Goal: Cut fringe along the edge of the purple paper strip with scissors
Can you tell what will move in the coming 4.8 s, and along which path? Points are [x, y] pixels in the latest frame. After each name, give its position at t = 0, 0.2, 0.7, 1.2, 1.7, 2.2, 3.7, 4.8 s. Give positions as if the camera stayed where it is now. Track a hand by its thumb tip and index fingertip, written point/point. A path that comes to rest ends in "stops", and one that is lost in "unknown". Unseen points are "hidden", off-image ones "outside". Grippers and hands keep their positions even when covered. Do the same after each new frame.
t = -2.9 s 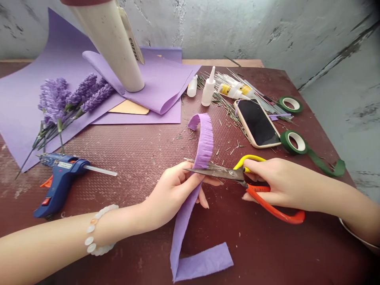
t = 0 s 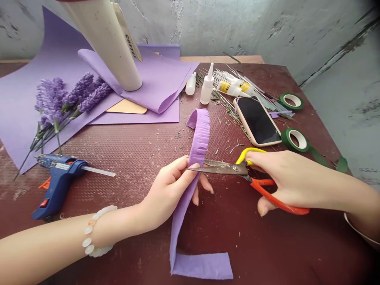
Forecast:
scissors with red and yellow handles: [243, 170] [240, 169] [238, 173] [239, 174] [239, 171] [240, 170] [241, 173] [250, 177]
purple paper strip: [189, 190] [190, 191] [191, 193] [191, 191] [191, 190] [192, 188] [192, 188] [197, 193]
right hand: [245, 210]/[245, 177] [239, 209]/[246, 179] [236, 211]/[255, 181] [238, 195]/[259, 184] [238, 193]/[256, 180] [239, 192]/[259, 179] [245, 185]/[256, 183] [249, 189]/[274, 189]

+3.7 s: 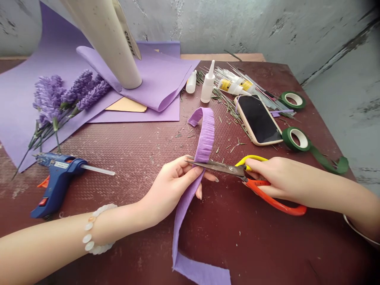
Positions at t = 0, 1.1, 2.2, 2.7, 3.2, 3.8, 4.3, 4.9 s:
scissors with red and yellow handles: [241, 172] [251, 177] [249, 175] [243, 171] [243, 171] stops
left hand: [210, 163]/[206, 173] [207, 161]/[207, 181] [214, 170]/[207, 176] [214, 165]/[204, 175] [221, 177]/[210, 177] [219, 174]/[207, 176] [212, 163]/[206, 171] [217, 168]/[206, 174]
right hand: [245, 185]/[257, 183] [250, 189]/[275, 188] [270, 229]/[264, 189] [251, 227]/[252, 182] unknown

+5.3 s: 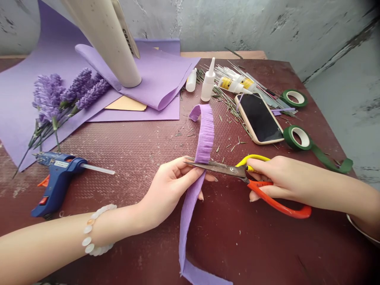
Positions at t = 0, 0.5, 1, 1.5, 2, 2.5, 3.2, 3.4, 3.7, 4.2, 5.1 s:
scissors with red and yellow handles: [242, 173] [248, 177] [253, 177] [254, 178] [254, 177] [254, 176] [255, 178] [251, 168] [247, 170] [243, 166] [239, 164]
purple paper strip: [195, 187] [195, 187] [199, 187] [199, 187] [199, 186] [201, 185] [203, 189] [198, 182] [195, 184] [190, 185] [190, 183]
left hand: [215, 164]/[206, 172] [206, 161]/[208, 180] [201, 161]/[206, 184] [202, 161]/[209, 183] [206, 160]/[205, 182] [204, 161]/[206, 182] [203, 163]/[206, 181] [201, 158]/[197, 164] [200, 156]/[196, 164] [209, 163]/[198, 170] [201, 160]/[195, 164]
right hand: [244, 194]/[257, 184] [253, 205]/[267, 193] [263, 203]/[275, 191] [261, 203]/[276, 191] [260, 201]/[276, 193] [266, 208]/[274, 192] [288, 212]/[274, 196] [271, 203]/[269, 185] [259, 200]/[265, 185] [253, 201]/[253, 179] [235, 192]/[249, 178]

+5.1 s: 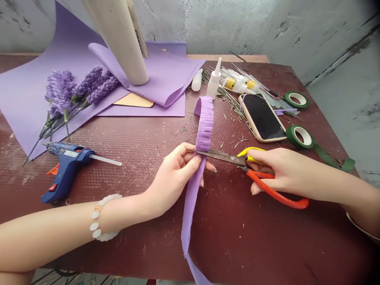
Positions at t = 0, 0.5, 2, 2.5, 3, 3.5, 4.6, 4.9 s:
scissors with red and yellow handles: [243, 162] [245, 164] [249, 168] [261, 168] [261, 168] [259, 168] [247, 167] [249, 168]
purple paper strip: [197, 176] [202, 172] [204, 175] [211, 177] [210, 179] [208, 180] [203, 177] [203, 177]
left hand: [208, 153]/[201, 158] [211, 152]/[206, 160] [219, 158]/[208, 168] [225, 162]/[210, 171] [221, 162]/[210, 172] [224, 163]/[217, 174] [217, 157]/[215, 169] [217, 157]/[215, 170]
right hand: [239, 188]/[253, 176] [249, 179]/[261, 176] [256, 183]/[268, 178] [264, 186]/[284, 180] [265, 185]/[286, 179] [262, 187]/[281, 182] [257, 208]/[260, 182] [258, 203]/[262, 186]

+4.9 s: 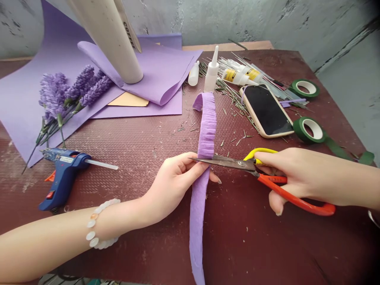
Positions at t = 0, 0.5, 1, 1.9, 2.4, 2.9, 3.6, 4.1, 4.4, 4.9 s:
scissors with red and yellow handles: [252, 165] [253, 166] [261, 168] [261, 166] [254, 163] [247, 164] [252, 165] [261, 168] stops
left hand: [216, 156]/[214, 171] [216, 158]/[213, 177] [218, 160]/[214, 175] [219, 161]/[213, 174] [215, 158]/[210, 169] [215, 158]/[210, 171] [216, 160]/[212, 176] [219, 163]/[215, 169] stops
right hand: [262, 203]/[267, 184] [260, 192]/[268, 185] [272, 195]/[277, 192] [266, 191]/[276, 191] [268, 216]/[262, 178] [247, 202]/[263, 175] [255, 183]/[266, 182] [268, 195]/[276, 190] [267, 191]/[279, 186] [266, 193]/[283, 184]

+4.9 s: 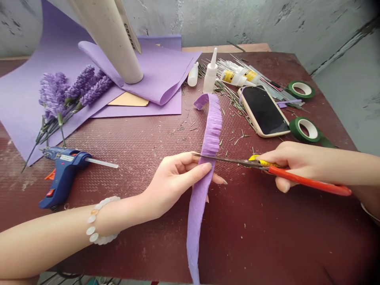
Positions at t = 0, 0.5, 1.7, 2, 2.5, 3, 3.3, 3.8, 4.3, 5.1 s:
scissors with red and yellow handles: [258, 165] [252, 161] [250, 166] [250, 165] [262, 163] [262, 163] [261, 164] [256, 161] [252, 162] [251, 161]
left hand: [218, 160]/[215, 169] [213, 155]/[210, 167] [214, 157]/[214, 169] [214, 157]/[212, 167] [217, 160]/[213, 173] [218, 161]/[214, 177] [219, 160]/[213, 177] [213, 152]/[205, 166] [215, 154]/[208, 166] [215, 155]/[209, 166]
right hand: [263, 191]/[280, 181] [261, 196]/[265, 173] [250, 188]/[268, 179] [248, 187]/[264, 179] [260, 185]/[273, 183] [263, 186]/[278, 180] [262, 186]/[276, 180] [260, 200]/[272, 174] [259, 198]/[264, 174] [250, 180]/[270, 173]

